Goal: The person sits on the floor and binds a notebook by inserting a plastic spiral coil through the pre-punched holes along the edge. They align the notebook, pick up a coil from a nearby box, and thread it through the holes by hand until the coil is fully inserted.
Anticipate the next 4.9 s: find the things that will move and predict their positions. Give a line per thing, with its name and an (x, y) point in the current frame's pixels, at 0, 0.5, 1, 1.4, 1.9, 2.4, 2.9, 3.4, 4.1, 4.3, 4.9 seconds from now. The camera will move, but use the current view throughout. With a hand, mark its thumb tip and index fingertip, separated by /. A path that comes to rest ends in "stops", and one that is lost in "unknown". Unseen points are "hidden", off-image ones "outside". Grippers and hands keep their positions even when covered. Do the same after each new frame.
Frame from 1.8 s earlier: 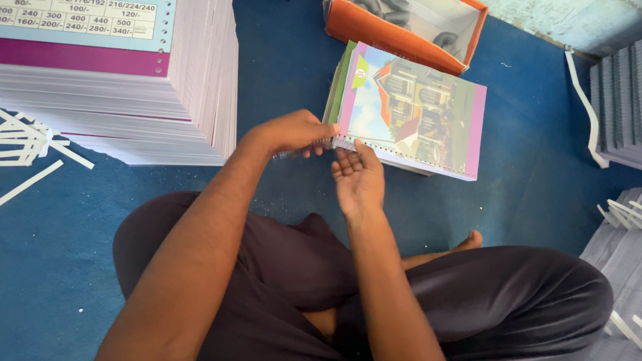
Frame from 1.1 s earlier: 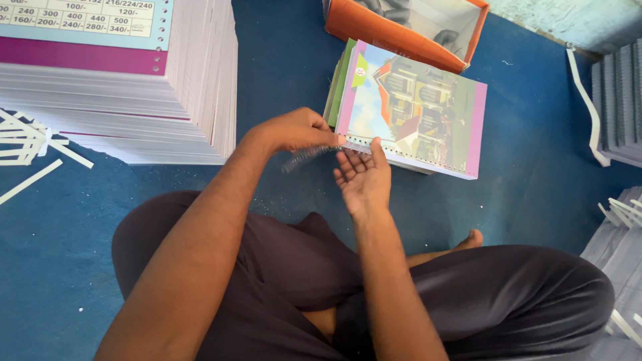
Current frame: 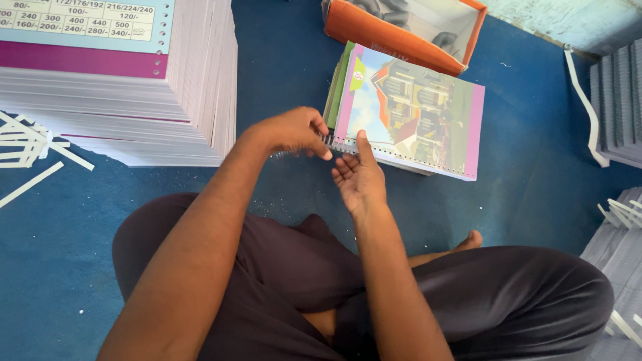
clear plastic spiral coil: (323, 148) (326, 144) (317, 140) (320, 135) (325, 139) (328, 137) (326, 136) (326, 139) (325, 136) stops
left hand: (330, 155)/(325, 138) (333, 135)/(319, 134) (362, 148)/(348, 168) (348, 136)/(347, 139) (351, 131)/(344, 148) (349, 135)/(341, 145) (367, 146)/(361, 144) (359, 145)/(357, 144) (342, 136)/(346, 136) stops
right hand: (365, 133)/(349, 146) (362, 132)/(352, 152) (393, 146)/(378, 147) (391, 144)/(374, 146) (390, 144)/(372, 151) (373, 160)/(364, 158) (373, 159)/(373, 157) (375, 154)/(369, 155) (377, 150)/(371, 153) (377, 147)/(363, 153) (380, 145)/(362, 151)

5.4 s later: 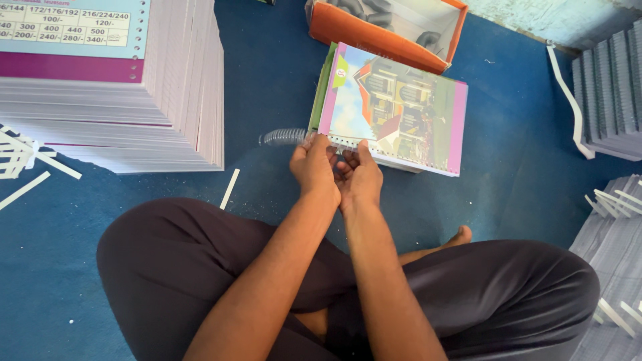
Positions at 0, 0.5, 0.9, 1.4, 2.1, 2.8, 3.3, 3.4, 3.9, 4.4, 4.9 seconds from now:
left hand: (323, 135)/(322, 136) (330, 133)/(318, 138) (330, 126)/(325, 141) (335, 142)/(331, 141) (335, 131)/(327, 138) (339, 128)/(330, 135) (333, 139)/(329, 135) (334, 135)/(323, 136) (331, 141)/(323, 136) (334, 133)/(333, 137) (342, 128)/(346, 141)
right hand: (366, 141)/(352, 147) (366, 138)/(352, 152) (371, 137)/(352, 149) (356, 139)/(350, 149) (365, 139)/(353, 148) (358, 145)/(359, 143) (363, 137)/(355, 144) (358, 141)/(353, 141) (360, 137)/(355, 145) (358, 144)/(359, 149) (361, 156)/(364, 156)

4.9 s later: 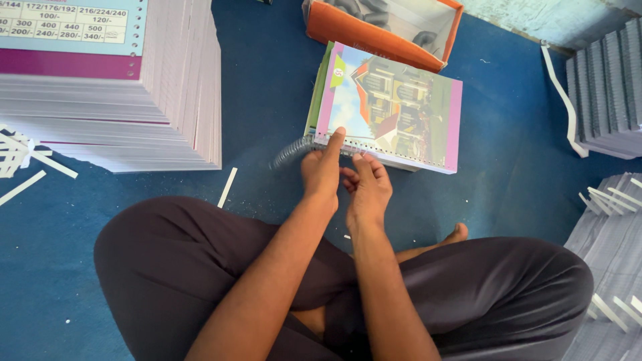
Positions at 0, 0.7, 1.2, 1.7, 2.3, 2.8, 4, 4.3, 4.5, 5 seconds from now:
left hand: (340, 128)/(344, 141) (365, 158)/(364, 146) (365, 151)/(359, 144) (368, 149)/(366, 134) (326, 144)/(330, 158) (332, 135)/(331, 138) (326, 131)/(318, 145) (340, 142)/(327, 142) (341, 136)/(329, 145) (327, 144)/(324, 145)
right hand: (359, 156)/(362, 156) (366, 159)/(364, 153) (370, 161)/(369, 155) (369, 160)/(368, 154) (367, 156)/(364, 158) (367, 151)/(358, 154) (364, 144)/(351, 159) (366, 139)/(351, 159) (365, 146)/(350, 149) (361, 150)/(352, 153)

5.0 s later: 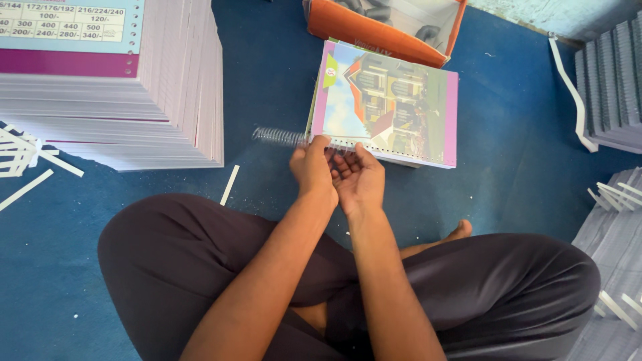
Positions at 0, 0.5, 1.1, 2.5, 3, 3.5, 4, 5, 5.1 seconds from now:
left hand: (326, 139)/(324, 140) (332, 125)/(328, 135) (330, 131)/(322, 143) (322, 123)/(318, 145) (312, 122)/(321, 127) (326, 137)/(321, 138) (327, 133)/(318, 137) stops
right hand: (361, 144)/(352, 147) (352, 145)/(358, 139) (349, 143)/(347, 139) (371, 151)/(352, 147) (370, 146)/(356, 148) (371, 146)/(357, 148) (368, 141)/(356, 147) (353, 132)/(350, 139) (352, 133)/(347, 139)

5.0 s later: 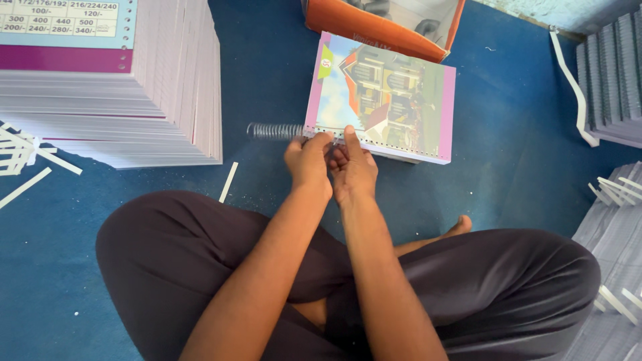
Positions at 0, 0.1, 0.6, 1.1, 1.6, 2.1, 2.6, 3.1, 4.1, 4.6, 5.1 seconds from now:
left hand: (328, 131)/(322, 129) (329, 129)/(320, 131) (330, 130)/(328, 128) (331, 128)/(325, 131) (330, 131)/(324, 130) (331, 121)/(318, 127) (328, 129)/(322, 138) (320, 129)/(317, 130) (321, 127)/(316, 134) (317, 137)/(311, 136) (323, 129)/(314, 144)
right hand: (351, 128)/(349, 135) (351, 129)/(345, 136) (349, 131)/(349, 140) (365, 139)/(345, 141) (364, 137)/(347, 146) (346, 144)/(351, 131) (352, 138)/(344, 141) (348, 130)/(346, 140) (366, 142)/(347, 146) (368, 139)/(349, 151) (355, 152)/(354, 144)

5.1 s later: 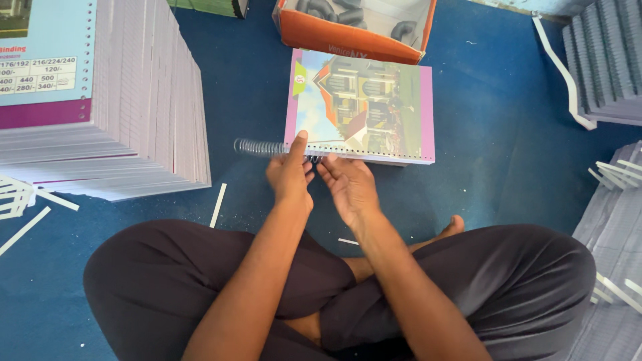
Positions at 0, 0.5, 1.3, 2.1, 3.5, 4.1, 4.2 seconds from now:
left hand: (304, 136)/(300, 151) (312, 140)/(305, 147) (306, 135)/(300, 153) (316, 138)/(323, 148) (303, 138)/(307, 147) stops
right hand: (336, 156)/(337, 147) (339, 150)/(333, 148) (335, 151)/(336, 151) (339, 152)/(336, 158) (357, 144)/(340, 164) (342, 154)/(342, 151) (343, 152)/(341, 154)

